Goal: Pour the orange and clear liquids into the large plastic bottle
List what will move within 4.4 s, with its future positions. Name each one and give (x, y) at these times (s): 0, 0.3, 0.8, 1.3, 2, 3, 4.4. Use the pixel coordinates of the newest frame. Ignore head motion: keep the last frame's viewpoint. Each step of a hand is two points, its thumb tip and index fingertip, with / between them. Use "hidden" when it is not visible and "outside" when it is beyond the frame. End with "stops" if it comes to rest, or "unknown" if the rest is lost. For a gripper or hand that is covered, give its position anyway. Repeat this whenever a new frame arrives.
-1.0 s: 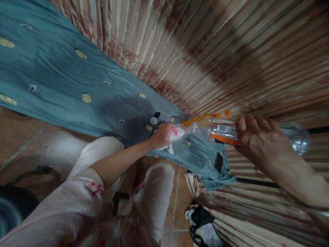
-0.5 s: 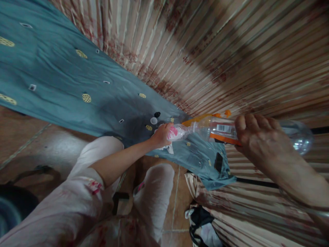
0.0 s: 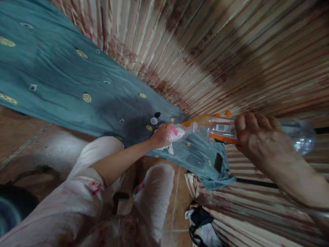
large clear plastic bottle with orange and black label: (248, 131) (248, 131) (248, 130) (245, 134) (246, 136) (208, 144) (178, 156)
small clear bottle with pink and white label: (174, 133) (174, 133) (174, 133) (174, 133) (173, 133) (172, 133) (165, 130)
left hand: (169, 143)/(174, 127) (169, 143)/(175, 127) (169, 142)/(174, 126) (169, 142)/(174, 126) (168, 142)/(174, 127) (166, 142)/(172, 127) (164, 144)/(167, 120)
right hand: (240, 128)/(238, 123) (241, 127)/(237, 123) (242, 126)/(239, 122) (240, 131)/(238, 127) (243, 134)/(239, 129) (205, 155)/(211, 142) (169, 159)/(174, 153)

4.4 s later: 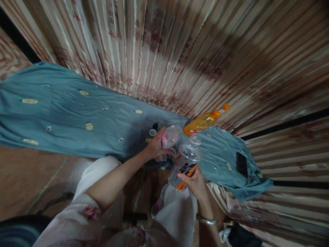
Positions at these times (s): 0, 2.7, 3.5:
large clear plastic bottle with orange and black label: (185, 165) (131, 120) (131, 120)
small clear bottle with pink and white label: (169, 139) hidden (157, 135)
right hand: (175, 170)/(182, 161) (145, 167)/(165, 146) (153, 154)/(159, 139)

